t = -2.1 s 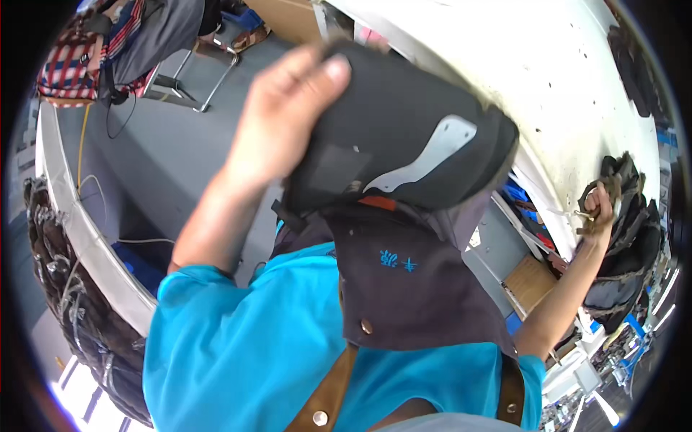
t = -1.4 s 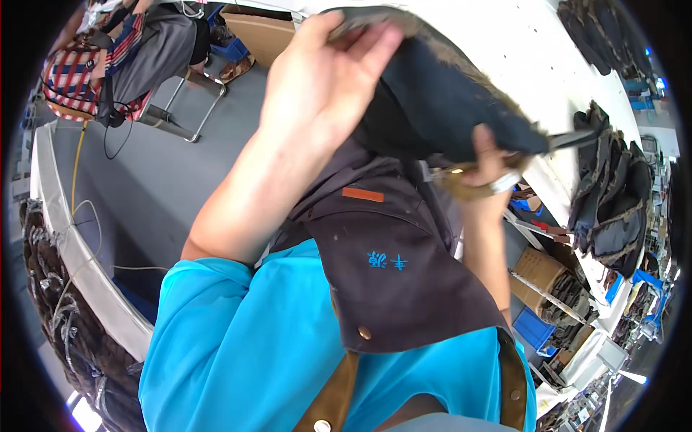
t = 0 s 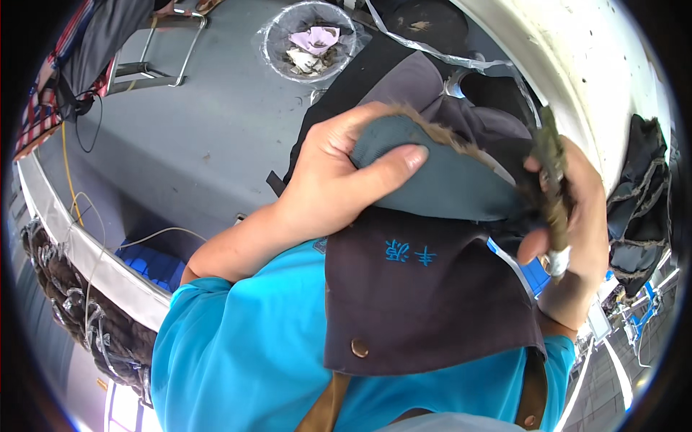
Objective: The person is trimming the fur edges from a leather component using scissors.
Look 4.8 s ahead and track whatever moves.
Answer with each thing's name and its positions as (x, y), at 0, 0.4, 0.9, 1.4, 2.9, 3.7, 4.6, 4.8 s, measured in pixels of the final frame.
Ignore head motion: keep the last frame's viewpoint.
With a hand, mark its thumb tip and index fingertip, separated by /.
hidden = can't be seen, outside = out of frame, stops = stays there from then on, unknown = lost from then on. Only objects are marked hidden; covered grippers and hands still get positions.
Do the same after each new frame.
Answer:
dark fur-lined leather boot upper: (443, 173) (442, 191) (443, 191) (440, 193) (445, 186) (448, 188) (462, 191) (467, 195)
scissors with cloth-wrapped handles: (551, 178) (515, 202) (508, 197) (504, 196) (502, 194) (500, 191) (519, 192) (523, 193)
left hand: (420, 155)/(427, 139) (414, 170)/(422, 148) (416, 168)/(421, 141) (415, 181)/(421, 152) (432, 161)/(434, 149) (441, 170)/(447, 148) (440, 174)/(445, 156) (442, 178)/(446, 161)
right hand: (508, 257)/(535, 149) (500, 233)/(519, 182) (490, 251)/(509, 166) (499, 218)/(510, 185) (491, 209)/(503, 183) (488, 212)/(500, 183) (510, 210)/(519, 182) (519, 209)/(533, 184)

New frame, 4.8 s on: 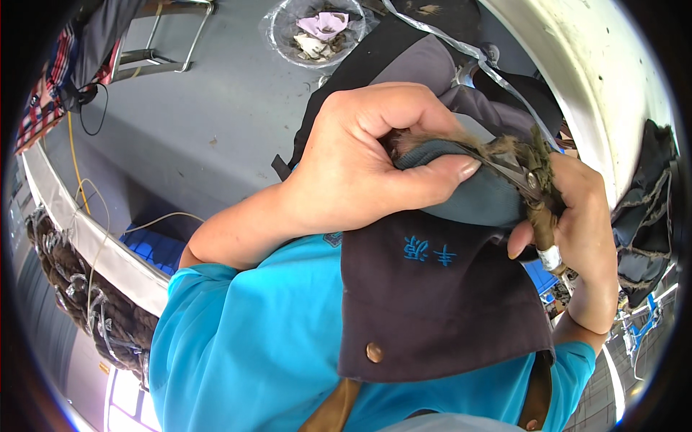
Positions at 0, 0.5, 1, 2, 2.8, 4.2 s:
dark fur-lined leather boot upper: (474, 191) (474, 199) (475, 197) (478, 197) (482, 205) (481, 221)
scissors with cloth-wrapped handles: (534, 192) (536, 191) (546, 192) (550, 191) (550, 194) (547, 213)
left hand: (447, 171)/(452, 152) (439, 183)/(445, 162) (435, 190)/(448, 166) (446, 180)/(458, 161) (444, 191)/(450, 173) (447, 224)/(442, 198)
right hand: (529, 209)/(544, 183) (537, 213)/(552, 182) (540, 218)/(556, 185) (553, 210)/(568, 190) (563, 222)/(572, 191) (559, 240)/(578, 211)

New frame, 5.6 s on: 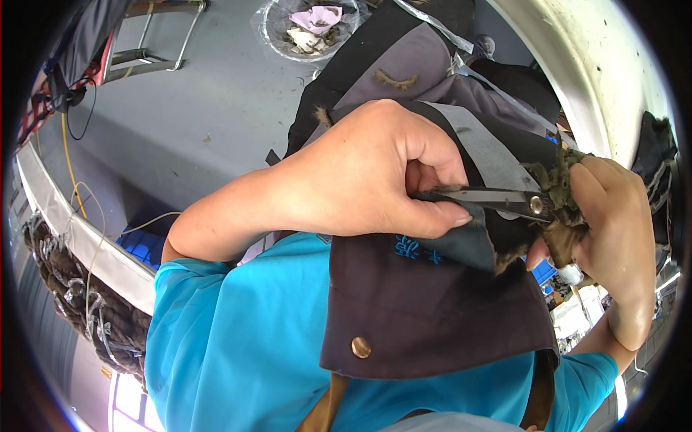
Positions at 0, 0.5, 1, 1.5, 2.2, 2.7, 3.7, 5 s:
dark fur-lined leather boot upper: (484, 184) (486, 189) (460, 136) (480, 152) (513, 158) (518, 169) (512, 171) (538, 170)
scissors with cloth-wrapped handles: (541, 205) (571, 157) (570, 87) (592, 118) (576, 175) (556, 183) (618, 154) (571, 176)
left hand: (448, 220)/(448, 201) (449, 208)/(448, 189) (429, 33)/(437, 44) (415, 94)/(421, 54) (478, 144)/(492, 121) (488, 148)/(502, 125) (491, 151)/(497, 135) (517, 164)/(510, 125)
right hand: (553, 235)/(583, 195) (542, 219)/(557, 188) (507, 160)/(511, 72) (544, 182)/(534, 88) (531, 213)/(577, 165) (538, 207)/(566, 179) (607, 196)/(568, 141) (556, 185)/(559, 152)

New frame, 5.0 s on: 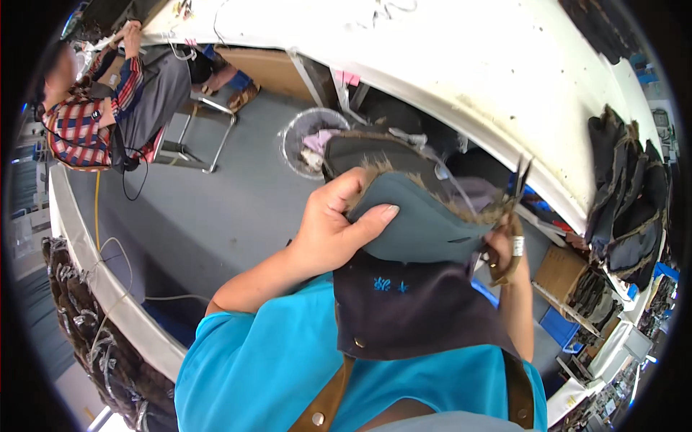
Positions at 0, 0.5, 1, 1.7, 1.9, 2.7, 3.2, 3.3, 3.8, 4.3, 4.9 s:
dark fur-lined leather boot upper: (411, 205) (384, 192) (364, 176) (388, 154) (387, 154) (393, 147) (391, 152) (391, 152) (395, 155) stops
scissors with cloth-wrapped handles: (508, 216) (420, 123) (446, 107) (482, 192) (473, 192) (473, 193) (471, 199) (470, 204) (466, 211) (465, 208) (468, 214)
left hand: (393, 205)/(389, 189) (400, 215)/(391, 208) (386, 202)/(384, 182) (393, 167)/(396, 155) (390, 164)/(396, 153) (391, 194)/(397, 163) (396, 187)/(399, 165) (396, 188)/(399, 166) (395, 192)/(404, 172) (401, 197)/(409, 176) (404, 201)/(406, 181)
right hand: (495, 227)/(495, 202) (399, 187)/(402, 157) (389, 158)/(401, 124) (465, 244)/(470, 182) (457, 252)/(457, 185) (465, 240)/(479, 178) (469, 235)/(477, 187) (464, 236)/(472, 193) (454, 243)/(468, 200) (448, 239)/(480, 204) (456, 238)/(471, 211)

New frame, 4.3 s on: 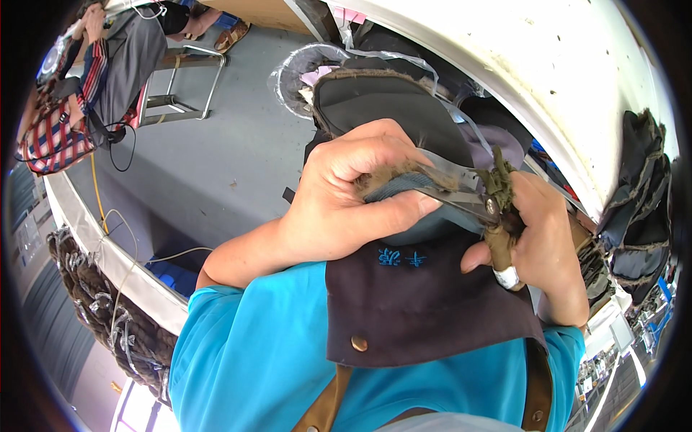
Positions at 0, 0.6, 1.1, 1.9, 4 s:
dark fur-lined leather boot upper: (419, 146) (421, 147) (432, 150) (442, 162) (474, 181)
scissors with cloth-wrapped handles: (493, 211) (494, 215) (501, 217) (508, 223) (510, 225)
left hand: (421, 202)/(435, 180) (424, 208)/(429, 180) (429, 211)/(440, 180) (440, 222)/(448, 191) (474, 197)/(482, 177)
right hand: (467, 242)/(511, 210) (476, 239)/(499, 214) (476, 248)/(513, 212) (498, 241)/(518, 220) (489, 254)/(506, 225)

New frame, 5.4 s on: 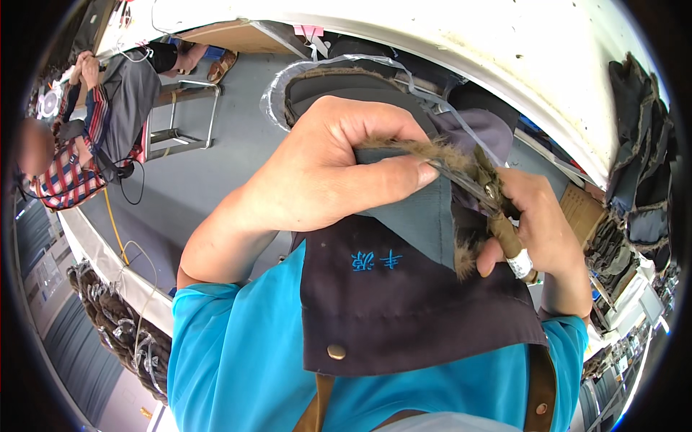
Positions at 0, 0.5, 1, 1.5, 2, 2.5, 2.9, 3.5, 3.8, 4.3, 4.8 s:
dark fur-lined leather boot upper: (416, 189) (413, 198) (410, 199) (411, 189) (410, 192) (410, 203) (411, 179) (408, 178) (409, 179) (409, 184) (406, 188)
left hand: (417, 179)/(418, 168) (419, 180)/(416, 171) (420, 180)/(418, 169) (420, 166)/(419, 167) (417, 160)/(420, 159) (411, 175)/(408, 174) (405, 194)/(393, 186) (405, 202)/(397, 189) (404, 203)/(389, 189) (405, 206)/(386, 193) (404, 211)/(388, 199)
right hand: (475, 237)/(496, 202) (471, 252)/(482, 206) (482, 245)/(486, 210) (478, 253)/(492, 213) (475, 244)/(485, 199) (485, 259)/(485, 218) (490, 236)/(505, 204) (510, 219)/(505, 199) (495, 228)/(510, 210) (491, 224)/(507, 199) (497, 222)/(502, 201)

